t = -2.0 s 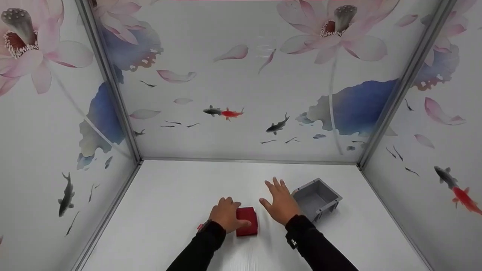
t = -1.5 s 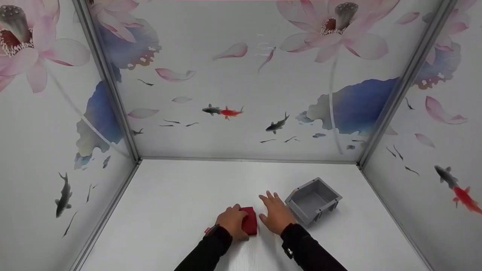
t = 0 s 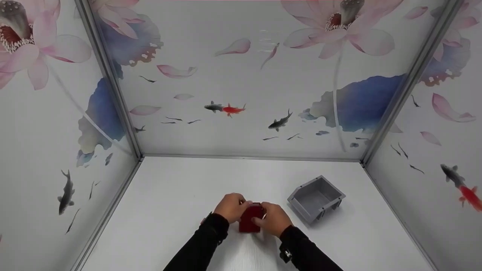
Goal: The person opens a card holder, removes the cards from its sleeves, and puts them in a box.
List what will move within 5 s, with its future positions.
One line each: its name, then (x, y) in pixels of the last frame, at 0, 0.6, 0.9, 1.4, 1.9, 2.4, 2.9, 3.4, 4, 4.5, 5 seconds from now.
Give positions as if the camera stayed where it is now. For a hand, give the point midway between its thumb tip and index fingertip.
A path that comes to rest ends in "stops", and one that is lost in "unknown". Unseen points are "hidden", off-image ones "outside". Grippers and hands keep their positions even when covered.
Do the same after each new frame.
red card holder: (251, 218) (250, 222) (249, 226) stops
left hand: (253, 206) (248, 209) (247, 213) (248, 217) (251, 230) (250, 227) (250, 228) (250, 228) (252, 228) (252, 228) (249, 224)

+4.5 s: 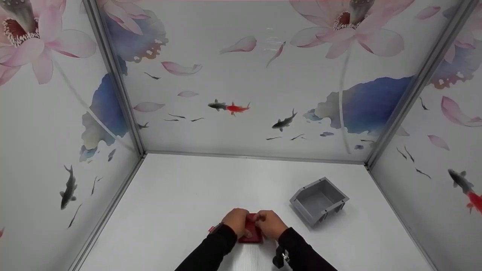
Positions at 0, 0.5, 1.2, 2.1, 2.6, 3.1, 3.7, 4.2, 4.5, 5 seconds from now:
left hand: (253, 229) (250, 225) (251, 225) (251, 224) (253, 223) (256, 225) (262, 220) (249, 219) (237, 214) (245, 226)

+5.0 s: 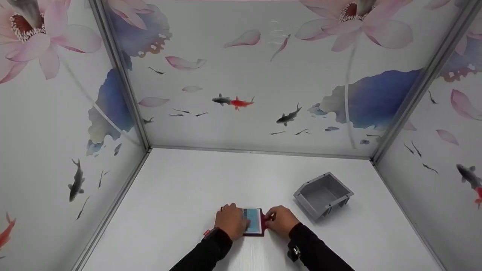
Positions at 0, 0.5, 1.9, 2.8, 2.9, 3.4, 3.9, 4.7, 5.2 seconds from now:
left hand: (249, 219) (257, 221) (240, 216) (241, 226) (241, 226) (240, 227) (242, 220) stops
right hand: (270, 222) (270, 222) (270, 222) (271, 217) (268, 215) (251, 219) stops

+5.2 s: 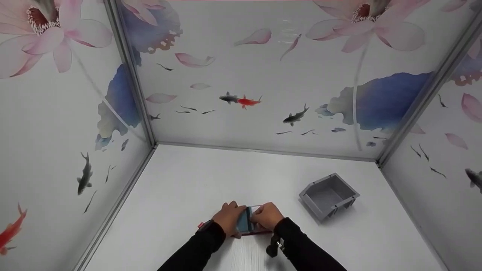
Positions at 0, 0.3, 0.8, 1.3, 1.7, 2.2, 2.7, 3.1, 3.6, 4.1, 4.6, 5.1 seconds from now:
teal card with black stripe: (244, 220) (246, 220) (254, 217) (266, 209) (280, 201) (297, 195) (315, 187) (323, 188) (328, 188) (327, 189) (322, 196) (316, 198)
right hand: (256, 221) (258, 220) (265, 215) (276, 207) (288, 200) (307, 194) (325, 186) (336, 186) (338, 188) (336, 189) (331, 195) (326, 198)

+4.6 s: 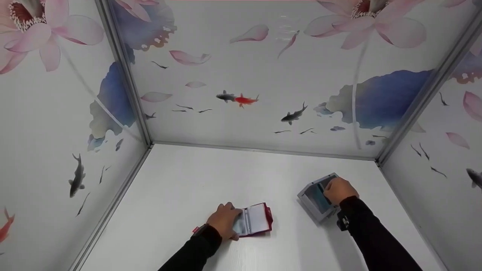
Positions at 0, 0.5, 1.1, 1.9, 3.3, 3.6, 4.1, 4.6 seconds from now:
right hand: (330, 195) (324, 198) (327, 197) (305, 200) (242, 222) (240, 222) (239, 216) (244, 214)

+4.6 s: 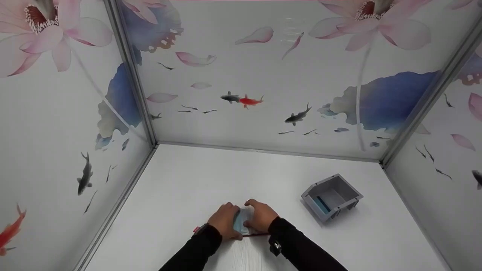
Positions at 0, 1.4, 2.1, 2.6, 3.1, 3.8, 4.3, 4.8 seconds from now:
right hand: (248, 214) (263, 211) (251, 215) (250, 212) (251, 216) (251, 218) (252, 218) (257, 216)

